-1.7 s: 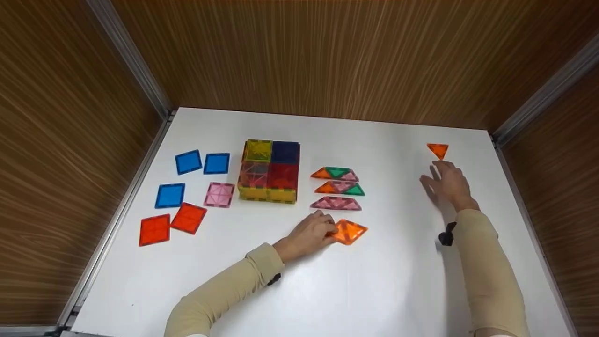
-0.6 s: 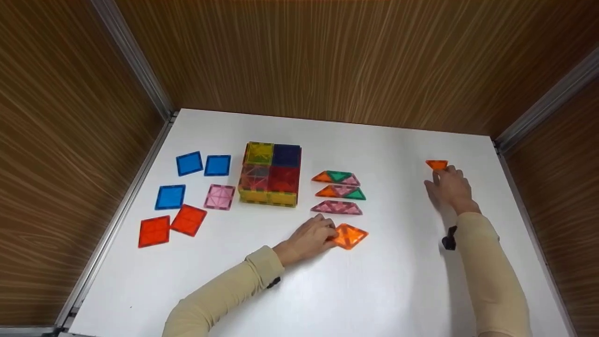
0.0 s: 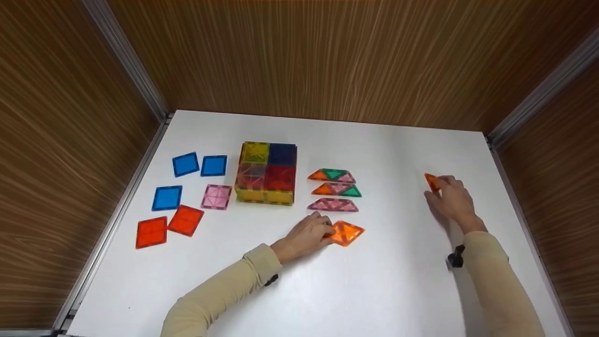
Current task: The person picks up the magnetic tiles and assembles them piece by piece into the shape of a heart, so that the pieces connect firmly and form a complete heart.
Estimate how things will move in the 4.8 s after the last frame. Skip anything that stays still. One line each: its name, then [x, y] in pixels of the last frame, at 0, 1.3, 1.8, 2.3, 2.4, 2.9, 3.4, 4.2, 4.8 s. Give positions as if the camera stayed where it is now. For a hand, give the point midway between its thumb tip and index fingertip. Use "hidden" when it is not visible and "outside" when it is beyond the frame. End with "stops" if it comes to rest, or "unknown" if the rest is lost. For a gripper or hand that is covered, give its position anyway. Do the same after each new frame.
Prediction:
orange triangle tile: [432, 182] [393, 234] [372, 236] [362, 236] [362, 237] [362, 238] [359, 238] [355, 236] [352, 235]
left hand: [341, 235] [341, 236] [340, 236] [339, 237] [340, 235] [345, 233] [340, 226] [333, 230] [282, 215]
right hand: [435, 184] [392, 233] [371, 234] [362, 234] [363, 235] [364, 236] [363, 233] [359, 236] [359, 236]

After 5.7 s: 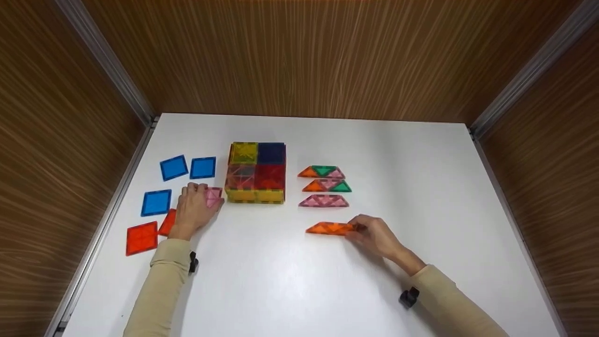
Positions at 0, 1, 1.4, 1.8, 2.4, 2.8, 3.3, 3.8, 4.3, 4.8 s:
orange triangle tile: [343, 229] [344, 230] [343, 229] [343, 231] [337, 236] [332, 239] [332, 243] stops
orange two-triangle rhombus: [326, 227] [326, 228] [325, 227] [324, 229] [319, 235] [316, 241] stops
pink square tile: [212, 197] [213, 208] [236, 223] [267, 228] [289, 227] [295, 228] stops
left hand: [220, 190] [224, 202] [249, 217] [280, 225] [301, 227] [307, 230] stops
right hand: [351, 230] [352, 230] [352, 230] [351, 231] [345, 236] [341, 239] [340, 243] [350, 218] [344, 197] [346, 204]

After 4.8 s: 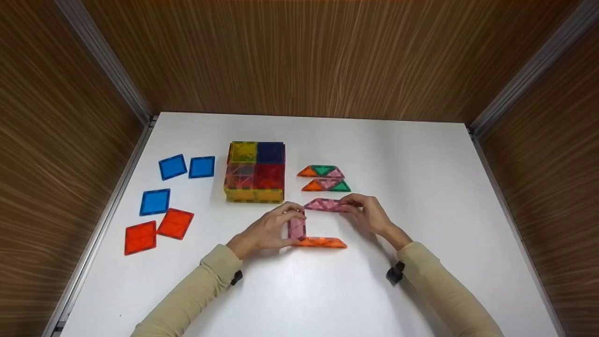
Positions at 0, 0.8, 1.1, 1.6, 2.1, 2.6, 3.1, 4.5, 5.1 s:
pink three-triangle trapezoid: [327, 205] [320, 215] [320, 215] [320, 214] [321, 214] [321, 214] [321, 214] [332, 213] hidden
red square tile: [175, 224] [175, 224] [175, 224] [175, 224] [175, 224] [180, 222] [202, 223] [319, 224] [321, 224]
left hand: [308, 228] [309, 228] [308, 228] [253, 213] [195, 215] [193, 221] [213, 222] [329, 229] [330, 229]
right hand: [345, 204] [336, 215] [338, 213] stops

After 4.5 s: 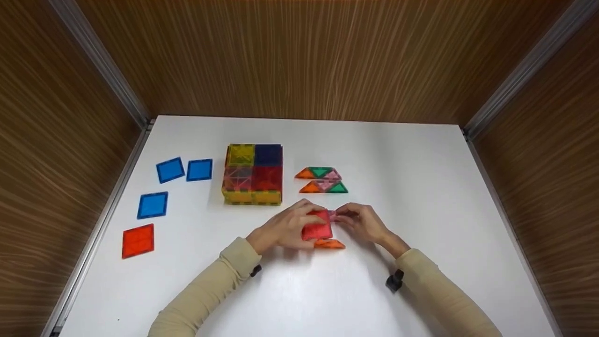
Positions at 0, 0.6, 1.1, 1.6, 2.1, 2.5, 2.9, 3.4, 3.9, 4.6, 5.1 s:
red square tile: [139, 241] [139, 241] [139, 241] [139, 241] [139, 241] [143, 239] [152, 238] [177, 231] [231, 218] [296, 218] [311, 216]
left hand: [327, 230] [328, 230] [321, 226] [244, 214] [166, 227] [157, 235] [162, 236] [186, 231] [241, 218] [308, 218] [323, 216]

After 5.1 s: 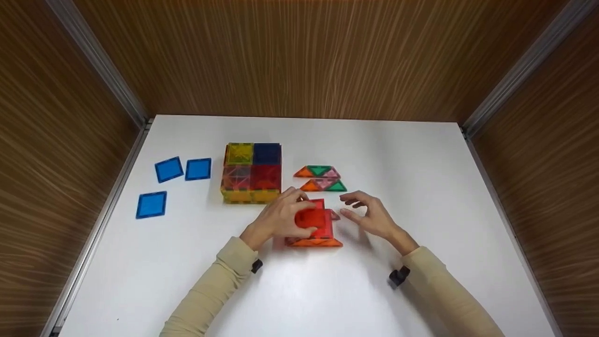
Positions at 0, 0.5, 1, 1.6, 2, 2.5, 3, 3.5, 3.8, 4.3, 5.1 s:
pink square tile: [294, 227] [294, 227] [294, 227] [294, 227] [294, 227] [294, 227] [294, 226] [292, 226] [290, 226] [289, 231] [276, 232]
red square tile: [325, 227] [325, 227] [325, 227] [325, 227] [325, 227] [325, 227] [325, 227] [316, 223] [313, 224] [313, 229] [300, 241]
red square tile: [310, 214] [317, 216] [317, 217] [320, 217] [327, 219] [342, 215] [342, 223] [336, 226] [334, 227] [334, 231] [324, 231]
left hand: [322, 215] [329, 217] [329, 217] [322, 218] [330, 219] [317, 218] [313, 223] [310, 223] [308, 224] [305, 229] [290, 222]
right hand: [344, 204] [332, 214] [332, 215] [335, 213] [330, 215] [342, 213] [343, 223] [340, 225] [339, 222] [335, 217] [323, 221]

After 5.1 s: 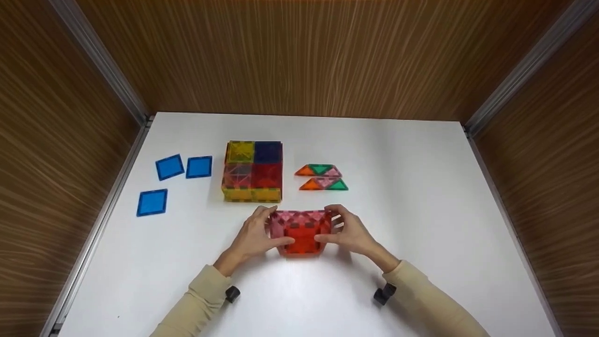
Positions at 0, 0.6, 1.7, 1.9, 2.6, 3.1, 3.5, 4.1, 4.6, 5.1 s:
pink square tile: [277, 230] [258, 226] [233, 210] [232, 208] hidden hidden hidden hidden hidden hidden
pink three-triangle trapezoid: [301, 218] [281, 218] [256, 200] [255, 198] [247, 195] [257, 194] stops
red square tile: [301, 241] [282, 238] [258, 219] [257, 218] [246, 213] hidden hidden hidden hidden hidden
red square tile: [325, 230] [304, 226] [276, 209] [276, 208] [268, 206] stops
orange-pink-green tile trapezoid: [324, 184] [324, 184] [324, 184] [324, 184] [324, 184] [324, 184] [324, 184] [328, 187] [342, 210] [341, 222]
left hand: [291, 221] [271, 219] [243, 201] [242, 198] [240, 192] [266, 194] stops
right hand: [324, 220] [304, 218] [278, 199] [278, 197] [280, 193] [334, 183] [344, 178] [344, 185] [359, 206] [359, 219]

